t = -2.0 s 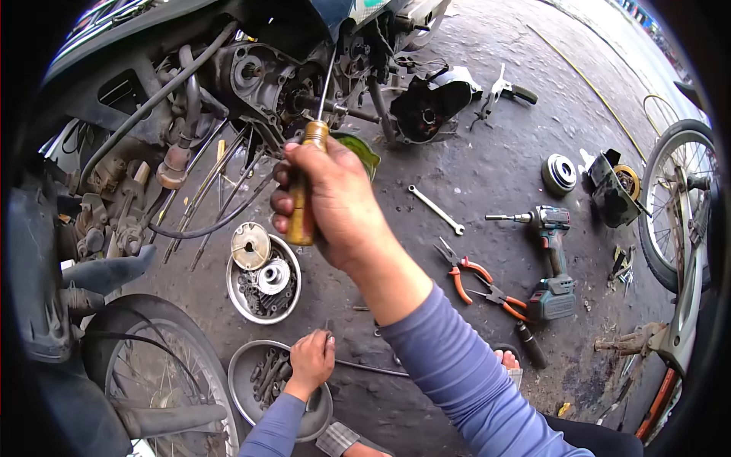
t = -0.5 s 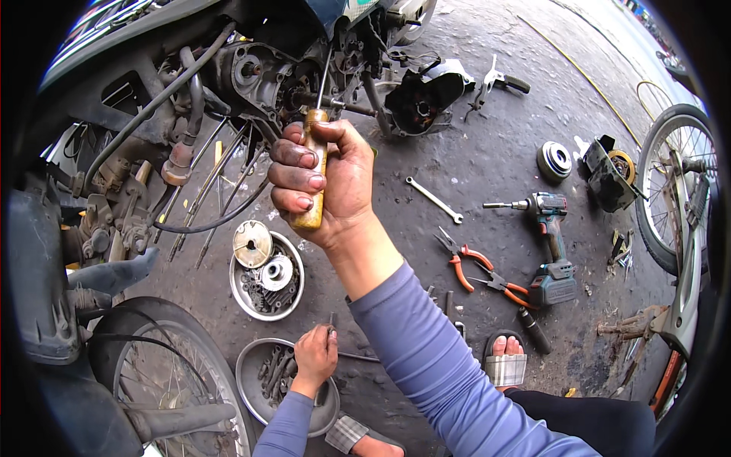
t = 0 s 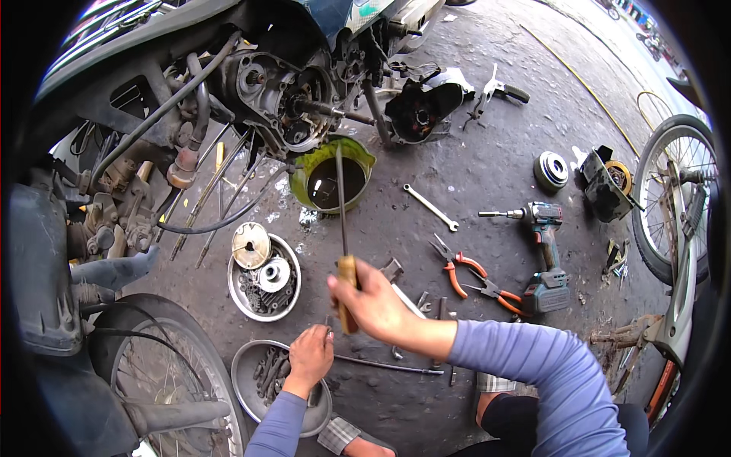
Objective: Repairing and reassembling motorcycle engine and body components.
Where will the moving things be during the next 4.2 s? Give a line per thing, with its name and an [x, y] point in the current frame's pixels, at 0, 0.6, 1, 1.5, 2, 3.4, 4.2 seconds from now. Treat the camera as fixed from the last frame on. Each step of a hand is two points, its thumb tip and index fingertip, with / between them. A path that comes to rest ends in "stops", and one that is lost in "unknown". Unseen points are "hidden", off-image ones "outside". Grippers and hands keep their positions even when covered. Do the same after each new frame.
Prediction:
yellow-handled screwdriver: [346, 257] [401, 326] [401, 326] [401, 326] [401, 326] [401, 326] [416, 334]
left hand: [330, 334]/[328, 333] [335, 406]/[332, 396] [346, 426]/[344, 416] [343, 390]/[344, 380] [353, 68]/[339, 64] [409, 266]/[404, 259] [423, 339]/[409, 339]
right hand: [330, 279]/[336, 281] [332, 64]/[336, 63] [332, 63]/[343, 65] [333, 61]/[340, 61] [349, 49]/[355, 34] [343, 41]/[350, 36] [403, 121]/[416, 88]

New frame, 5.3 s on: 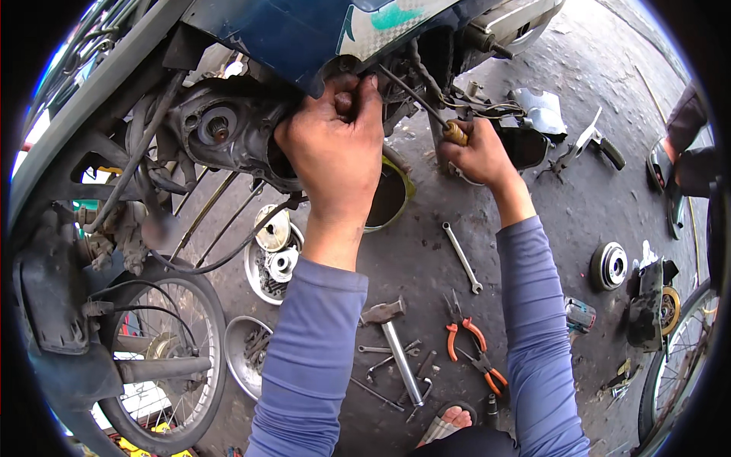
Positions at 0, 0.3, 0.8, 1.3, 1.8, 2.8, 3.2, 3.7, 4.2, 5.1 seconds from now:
yellow-handled screwdriver: [440, 121] [444, 145] [436, 110] [438, 109] [428, 121] [456, 240] [464, 296] stops
left hand: [372, 86]/[361, 92] [373, 83]/[363, 94] [370, 82]/[360, 90] [374, 82]/[363, 90] [376, 82]/[365, 95] [385, 80]/[370, 80] [398, 80]/[382, 79] [406, 110]/[398, 106] [404, 140]/[398, 128] [415, 354]/[415, 348]
right hand: [439, 145]/[449, 145] [450, 174]/[458, 173] [434, 125]/[442, 121] [439, 119]/[449, 119] [433, 137]/[441, 133] [455, 255]/[462, 257] [466, 151]/[480, 133] [411, 55]/[412, 35] [444, 69]/[431, 72] [479, 65]/[485, 53]

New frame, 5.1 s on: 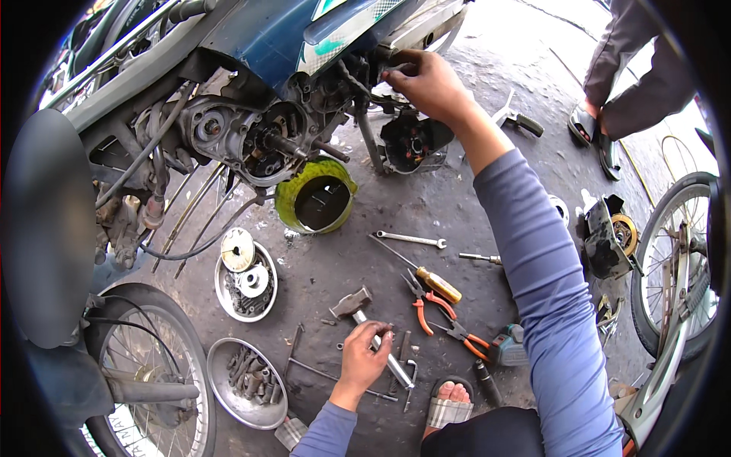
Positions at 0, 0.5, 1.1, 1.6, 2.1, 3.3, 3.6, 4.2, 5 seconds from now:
round black engine switch with cable: hidden hidden hidden hidden hidden [377, 95] [378, 94] [396, 98] [422, 88]
left hand: [388, 335]/[387, 329] [339, 333]/[335, 331] [270, 411]/[264, 399] [258, 404]/[252, 391] [280, 398]/[277, 384] [253, 390]/[248, 386] [253, 384]/[247, 379] [260, 378]/[254, 371] [369, 77]/[331, 72]
right hand: [388, 74]/[394, 65] [438, 295]/[444, 286] [401, 81]/[370, 59] [433, 190]/[423, 163] [490, 338]/[493, 327] [387, 103]/[379, 102] [395, 102]/[388, 99] [409, 104]/[413, 103] [436, 101]/[440, 100]

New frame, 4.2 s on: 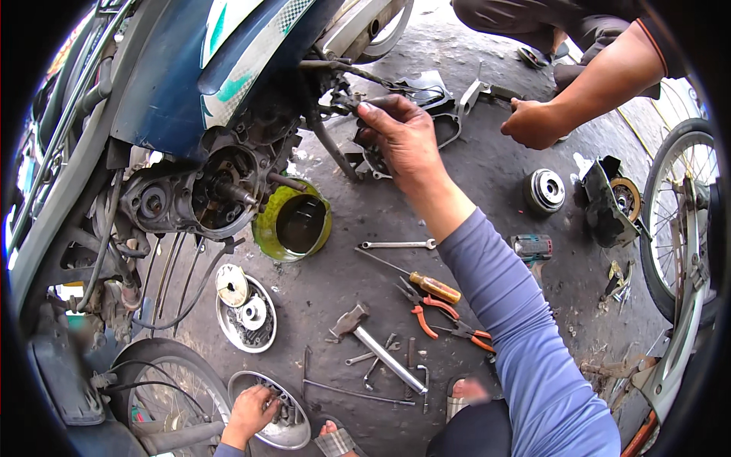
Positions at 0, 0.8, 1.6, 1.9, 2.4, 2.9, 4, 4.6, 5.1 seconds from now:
dark grey rag: hidden [512, 142] [512, 142] [512, 142] [512, 142] [512, 142] [444, 358] [340, 346] [422, 360]
round black engine switch with cable: [347, 104] [373, 86] [453, 174] [469, 174] [452, 30] [452, 30] [452, 30] hidden hidden
left hand: [279, 404]/[273, 398] [302, 96]/[268, 96] [348, 110]/[334, 71] [330, 87]/[327, 82] [349, 388]/[351, 371] [337, 394]/[335, 382] [442, 341]/[442, 311] [336, 327]/[336, 312] [410, 331]/[418, 324]
right hand: [361, 108]/[367, 105] [391, 97]/[396, 94] [464, 175]/[464, 168] [487, 181]/[485, 172] [477, 249]/[477, 246] [505, 284]/[507, 267] [437, 377]/[450, 337] [560, 332]/[565, 287] [422, 387]/[418, 362]

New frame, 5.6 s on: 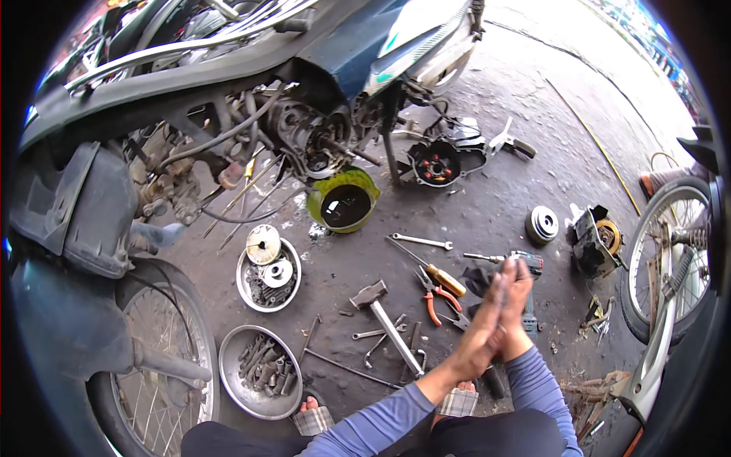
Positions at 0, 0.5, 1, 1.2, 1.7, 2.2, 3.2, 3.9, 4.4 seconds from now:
dark grey rag: [484, 286] [448, 283] [475, 296] [480, 309] [490, 336] [461, 317] [480, 327] [463, 304] [492, 288]
left hand: [499, 327]/[501, 276] [441, 275]/[450, 284] [468, 313]/[474, 311] [472, 305]/[481, 302] [487, 319]/[496, 317] [450, 283]/[459, 286] [478, 318]/[476, 320] [454, 303]/[457, 298] [451, 303]/[455, 302]
right hand: [513, 259]/[506, 274] [488, 323]/[487, 295] [496, 316]/[499, 286] [466, 343]/[457, 333] [520, 342]/[517, 285] [568, 286]/[515, 251] [485, 321]/[500, 320] [469, 333]/[473, 303] [487, 302]/[501, 309]

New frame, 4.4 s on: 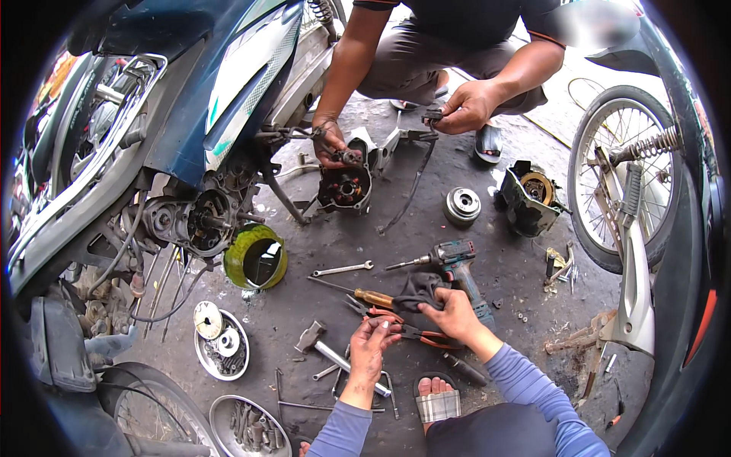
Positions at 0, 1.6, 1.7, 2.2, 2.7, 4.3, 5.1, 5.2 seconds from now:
dark grey rag: [423, 292] [432, 308] [435, 310] [440, 292] [417, 240] stops
left hand: [385, 322]/[390, 318] [376, 323]/[380, 321] [376, 323]/[379, 321] [373, 323]/[377, 321] [340, 396]/[338, 387] [255, 421]/[249, 403] [285, 446]/[282, 425] [284, 446]/[281, 426]
right hand: [423, 307]/[441, 308] [430, 306]/[435, 300] [434, 298]/[437, 300] [450, 265]/[440, 283] [456, 290]/[463, 271] outside/[512, 426] outside/[499, 425] outside/[496, 425]

